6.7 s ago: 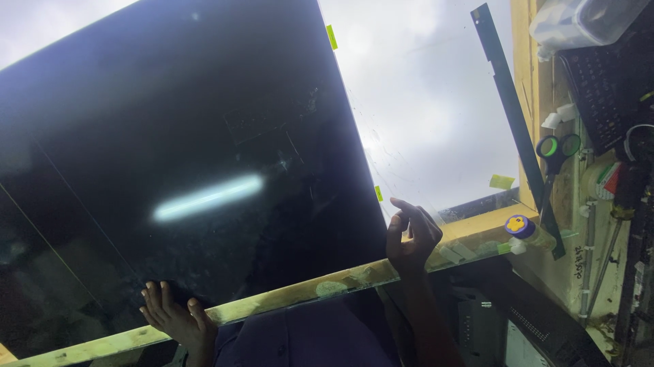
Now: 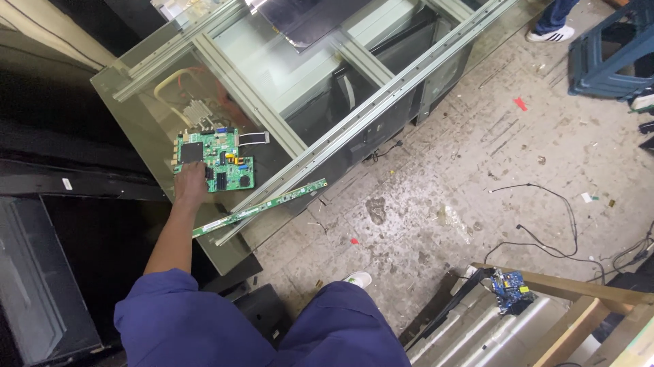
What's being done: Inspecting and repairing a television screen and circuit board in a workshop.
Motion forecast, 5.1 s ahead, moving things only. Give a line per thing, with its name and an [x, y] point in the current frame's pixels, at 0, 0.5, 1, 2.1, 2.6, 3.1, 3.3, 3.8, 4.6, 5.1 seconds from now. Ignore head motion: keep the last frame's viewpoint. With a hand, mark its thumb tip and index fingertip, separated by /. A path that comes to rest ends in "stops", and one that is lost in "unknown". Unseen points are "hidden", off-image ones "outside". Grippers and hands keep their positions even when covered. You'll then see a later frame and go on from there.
left hand: [206, 182]/[203, 169] [251, 213]/[246, 207] [245, 209]/[246, 211] outside outside outside outside outside outside outside

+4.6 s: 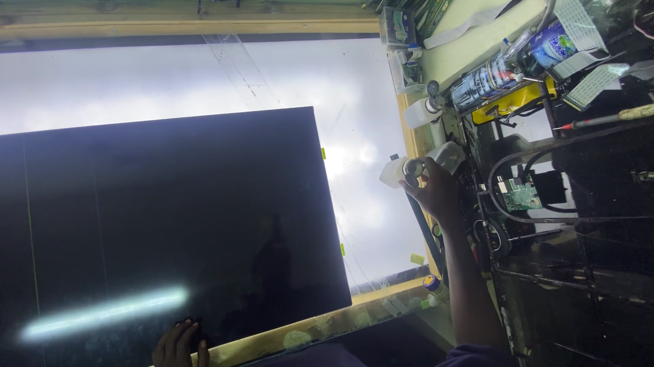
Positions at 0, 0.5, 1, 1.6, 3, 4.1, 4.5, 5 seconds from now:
small white cotton wad: hidden hidden [419, 174] [412, 170] stops
right hand: [399, 183]/[416, 164] [395, 190]/[405, 169] [421, 172]/[422, 172] [413, 169]/[410, 166] [409, 169]/[415, 170] stops

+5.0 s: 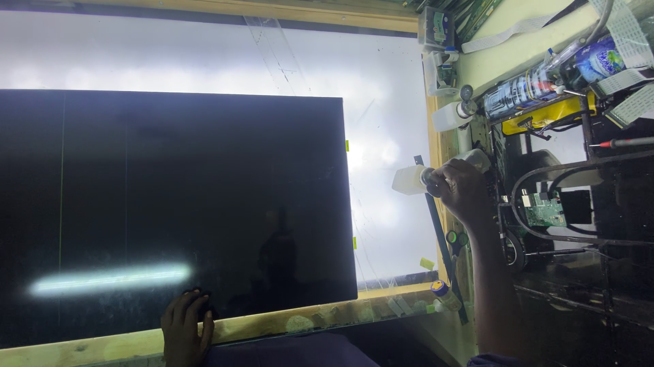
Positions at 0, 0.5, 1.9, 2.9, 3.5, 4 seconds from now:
small white cotton wad: [433, 176] [433, 176] [430, 178] [429, 177] [456, 195] [455, 210]
right hand: [431, 175]/[438, 178] [431, 174]/[438, 176] [430, 177]/[437, 182] [429, 177]/[437, 183] [460, 199]/[459, 200] [461, 212]/[462, 209]

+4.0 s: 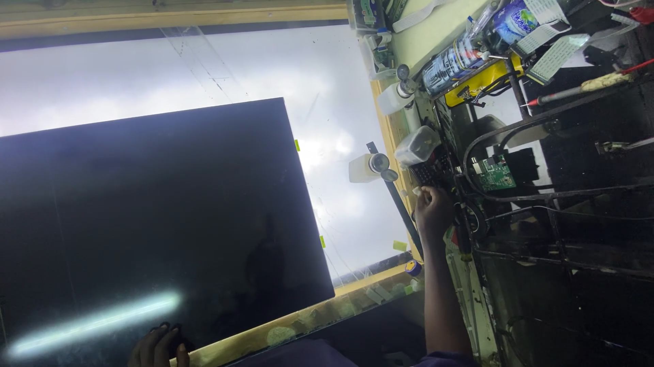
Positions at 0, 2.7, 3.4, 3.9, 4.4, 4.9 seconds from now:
small white cotton wad: [417, 191] [384, 139] [372, 113] stops
right hand: [423, 192]/[423, 188] [369, 135]/[390, 127] [373, 110]/[376, 110] [376, 115]/[375, 114] stops

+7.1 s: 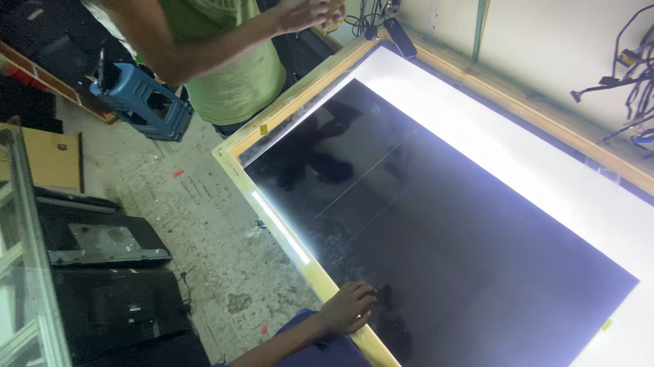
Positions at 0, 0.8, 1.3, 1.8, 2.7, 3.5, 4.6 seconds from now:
large black TV screen panel: [434, 234] [434, 234] [430, 244] [402, 249] [434, 306] outside outside
left hand: [371, 312]/[376, 302] [364, 308]/[373, 298] [381, 296]/[393, 271] [373, 305]/[384, 276] [360, 344]/[377, 307] outside outside
right hand: [620, 251]/[632, 275] outside unknown

